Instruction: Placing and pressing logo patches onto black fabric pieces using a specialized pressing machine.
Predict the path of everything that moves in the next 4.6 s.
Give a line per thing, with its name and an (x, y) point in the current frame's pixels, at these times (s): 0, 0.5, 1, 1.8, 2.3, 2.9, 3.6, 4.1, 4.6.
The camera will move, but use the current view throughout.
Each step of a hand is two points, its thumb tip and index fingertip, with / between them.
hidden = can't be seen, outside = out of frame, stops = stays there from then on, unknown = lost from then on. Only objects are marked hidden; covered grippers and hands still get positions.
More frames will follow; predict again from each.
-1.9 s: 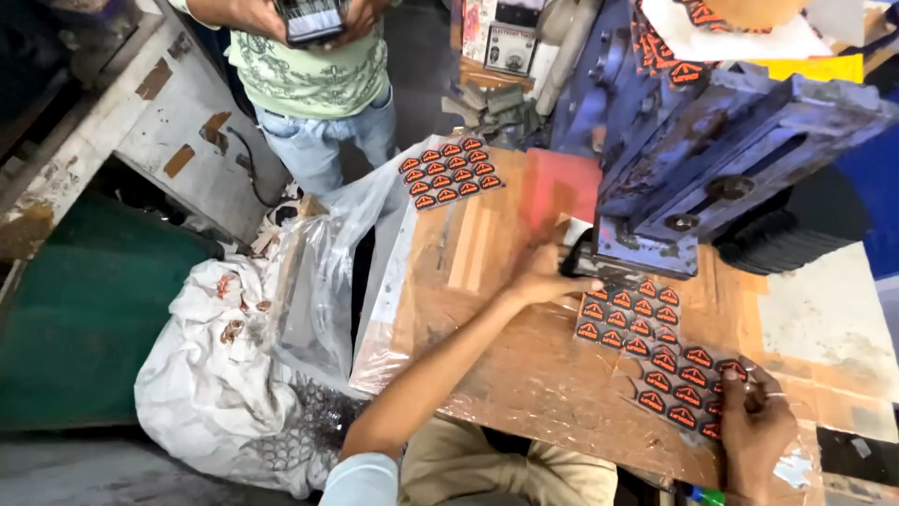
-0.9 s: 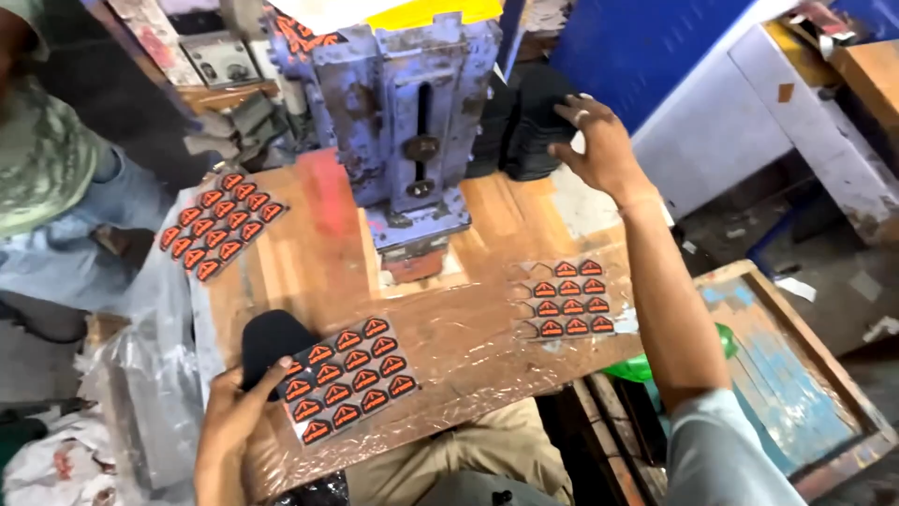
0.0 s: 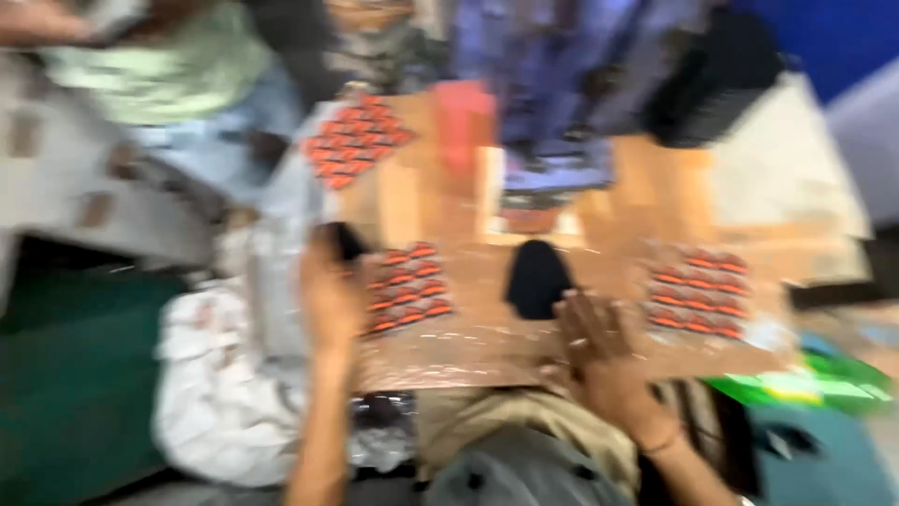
clear sheet of orange logo patches: (694, 292) (694, 292) (694, 292) (762, 332) (561, 235) (550, 228) stops
clear sheet of orange logo patches: (400, 288) (375, 289) (375, 289) (375, 289) (375, 289) (375, 289) (375, 289) (410, 357) (513, 339)
black fabric piece: (343, 246) (330, 255) (330, 255) (330, 255) (330, 255) (330, 255) (330, 255) (399, 303) (470, 286)
black fabric piece: (538, 280) (532, 217) (530, 219) (525, 224) stops
left hand: (368, 261)/(327, 227) (517, 265)/(513, 217) (512, 265)/(507, 222) (515, 276)/(507, 228) (509, 269)/(506, 224) (508, 266)/(510, 224) (475, 268)/(472, 216) (410, 334)/(394, 294) (483, 312)/(471, 261)
right hand: (541, 370)/(562, 306) (541, 262)/(551, 215) (523, 319)/(521, 294) (805, 350)/(805, 355) (598, 240)/(602, 213) (585, 224)/(588, 199) (596, 242)/(610, 206) (537, 331)/(561, 261) (563, 324)/(560, 314)

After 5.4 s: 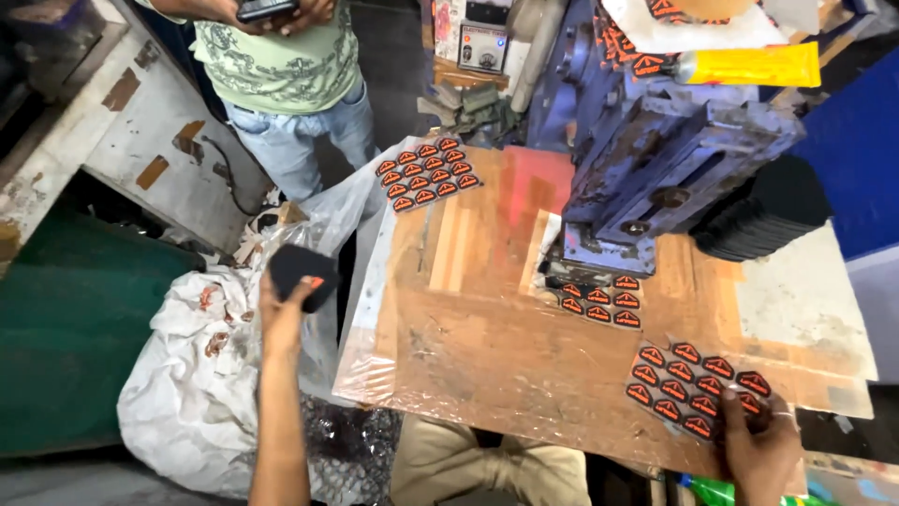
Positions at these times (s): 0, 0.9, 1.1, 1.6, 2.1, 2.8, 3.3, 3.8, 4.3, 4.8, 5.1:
clear sheet of orange logo patches: (598, 298) (598, 298) (598, 298) (598, 298) (598, 298) (598, 298) (589, 295) (439, 309) (403, 294) stops
clear sheet of orange logo patches: (695, 392) (685, 384) (685, 384) (685, 384) (685, 384) (690, 375) (721, 399) (721, 399) (721, 399) (721, 399) (731, 410)
black fabric piece: (303, 275) (532, 369) (528, 366) (535, 370) (531, 411) hidden hidden hidden hidden hidden hidden
black fabric piece: (569, 282) (569, 282) (569, 282) (569, 282) (569, 282) (569, 282) (557, 274) (412, 277) (393, 265) stops
black fabric piece: hidden hidden hidden hidden hidden hidden (793, 185) (802, 188) (566, 278) (574, 276) (575, 279)
left hand: (310, 279)/(288, 257) (532, 398)/(526, 302) (530, 400)/(527, 305) (525, 395)/(520, 307) (514, 411)/(533, 370) (444, 269)/(412, 216) (562, 283)/(558, 241) (414, 302)/(407, 290) (541, 306)/(531, 250) (547, 325)/(549, 277) (547, 324)/(547, 279)
right hand: (729, 392)/(743, 391) (544, 388)/(538, 374) (543, 390)/(539, 380) (545, 405)/(535, 380) (571, 374)/(581, 365) (660, 389)/(673, 371) (785, 263)/(829, 226) (833, 254)/(859, 239) (555, 335)/(585, 284) (570, 324)/(587, 291) (741, 422)/(804, 419)

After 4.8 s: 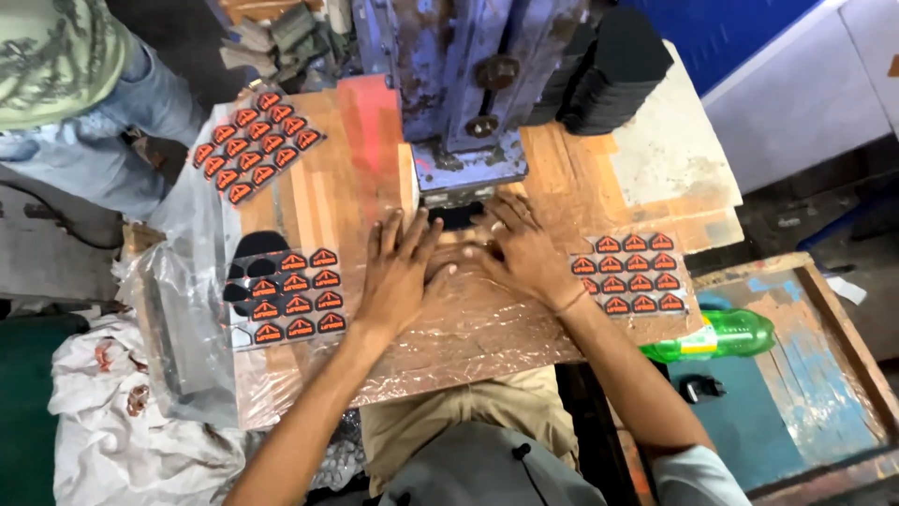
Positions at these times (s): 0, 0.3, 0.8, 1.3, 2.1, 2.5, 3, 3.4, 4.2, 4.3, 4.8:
clear sheet of orange logo patches: (285, 297) (285, 297) (285, 297) (285, 297) (292, 298) (420, 338) (442, 318) (579, 311) (597, 270) (597, 268) (609, 278)
clear sheet of orange logo patches: (627, 274) (640, 281) (490, 250) (496, 211) (505, 218) (505, 218) (505, 218) (505, 218) (505, 218) (505, 218) (430, 298)
black fabric piece: (261, 270) (261, 270) (261, 270) (261, 270) (261, 267) (378, 298) (407, 272) (354, 292) hidden hidden hidden
black fabric piece: (455, 215) (456, 218) (452, 220) (444, 219) (444, 219) (444, 219) (444, 219) (444, 219) (444, 219) (435, 202) (366, 265)
left hand: (452, 270)/(437, 221) (450, 271)/(434, 224) (434, 272)/(435, 224) (449, 266)/(439, 226) (284, 277)/(233, 250) (393, 330)/(365, 289) (422, 305)/(374, 228) (343, 322)/(293, 268) (426, 236)/(403, 211) (459, 216)/(442, 188) (396, 292)/(384, 261)
right hand: (472, 262)/(478, 222) (652, 286)/(700, 263) (527, 253)/(524, 233) (528, 219)/(530, 207) (576, 267)/(580, 240) (462, 332)/(465, 272) (486, 309)/(481, 304) (614, 289)/(614, 283) (631, 245)/(644, 237) (631, 246)/(644, 236) (661, 230)/(703, 211)

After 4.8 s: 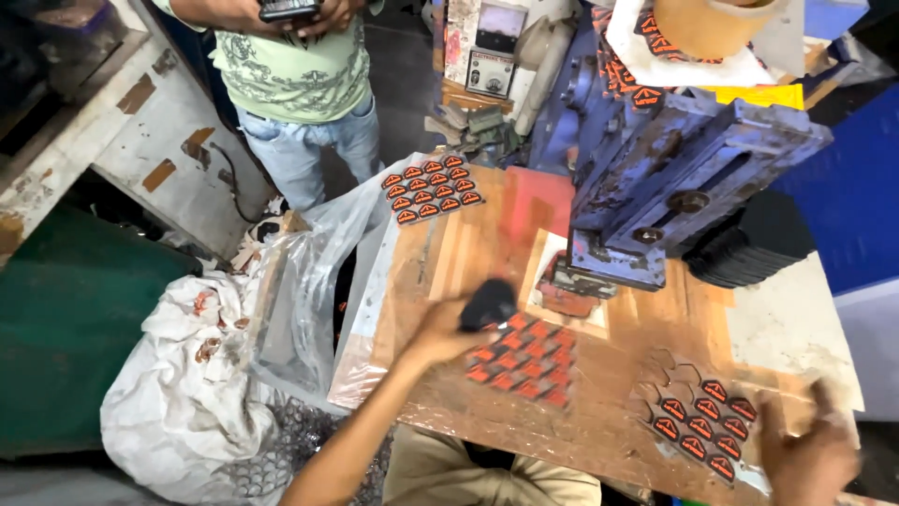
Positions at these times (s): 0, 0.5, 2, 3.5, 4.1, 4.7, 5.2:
clear sheet of orange logo patches: (697, 416) (697, 416) (697, 416) (598, 309) (606, 313) stops
clear sheet of orange logo patches: (524, 357) (489, 386) (449, 308) (449, 308) (449, 308) (532, 388) (540, 386)
black fabric piece: (489, 305) (456, 326) (392, 280) (392, 280) (392, 280) (496, 339) (514, 328)
black fabric piece: hidden (771, 230) (580, 305) stops
left hand: (492, 341)/(491, 312) (460, 351)/(457, 341) (553, 340)/(557, 299) (556, 343)/(555, 296) (469, 311)/(452, 276) (501, 366)/(491, 318) (513, 346)/(502, 291)
right hand: (762, 396)/(816, 396) (787, 269)/(795, 254) (583, 368)/(599, 345) (632, 310)/(633, 297) (644, 359)/(657, 335) (551, 397)/(561, 360) (576, 415)/(567, 406)

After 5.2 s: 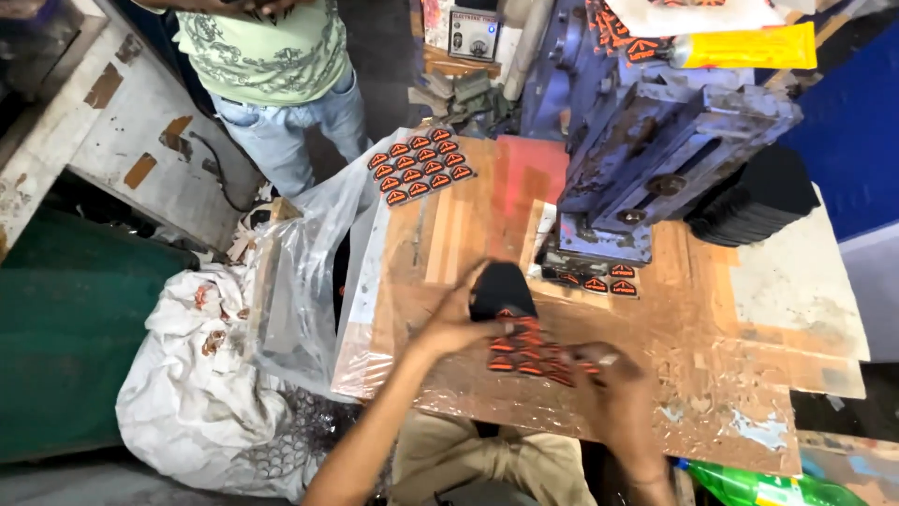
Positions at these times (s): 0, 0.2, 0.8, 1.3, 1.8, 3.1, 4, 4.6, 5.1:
clear sheet of orange logo patches: (593, 278) (593, 278) (593, 278) (585, 266) (449, 305) (408, 271) stops
clear sheet of orange logo patches: (531, 350) (598, 386) (697, 357) (704, 361) (704, 361) (704, 361) (593, 287) (605, 263) (605, 263)
black fabric piece: (562, 274) (562, 274) (562, 274) (555, 261) (416, 291) (386, 264) stops
black fabric piece: hidden hidden hidden hidden (775, 168) (568, 261) stops
left hand: (504, 312)/(488, 256) (497, 327)/(475, 260) (351, 259)/(325, 231) (567, 263)/(551, 206) (431, 312)/(419, 280) (547, 298)/(550, 256) (537, 302)/(549, 264) (547, 303)/(554, 266) (549, 301)/(558, 267)
right hand: (570, 375)/(561, 367) (640, 386)/(643, 379) (736, 354)/(752, 358) (764, 345)/(817, 332) (791, 211)/(796, 191) (576, 303)/(588, 267) (632, 302)/(643, 278) (638, 265)/(642, 254) (640, 263)/(642, 254)

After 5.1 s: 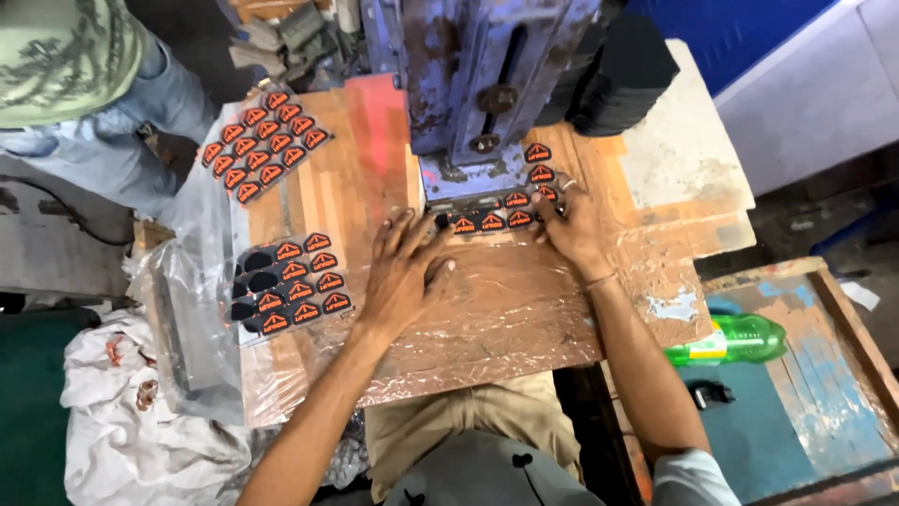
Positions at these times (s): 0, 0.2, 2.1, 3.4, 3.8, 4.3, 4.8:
clear sheet of orange logo patches: (288, 284) (288, 284) (572, 309) (614, 259) stops
clear sheet of orange logo patches: (503, 204) (506, 202) (489, 236) (412, 309) (307, 304) (299, 296) (299, 296)
black fabric piece: (257, 284) (257, 284) (299, 276) hidden hidden hidden hidden
black fabric piece: (455, 221) (455, 221) (455, 221) (354, 295) (245, 309) (243, 300) (243, 300)
black fabric piece: hidden hidden hidden (634, 69) (478, 291) (455, 220) (460, 221)
left hand: (453, 265)/(451, 228) (440, 275)/(435, 230) (307, 293)/(273, 260) (375, 313)/(357, 277) (263, 313)/(213, 292) (452, 262)/(438, 214) (452, 273)/(439, 227)
right hand: (534, 195)/(535, 184) (540, 204)/(544, 186) (586, 327)/(570, 287) (655, 113)/(653, 89) (507, 359)/(501, 318) (480, 269)/(478, 218) (489, 268)/(498, 243)

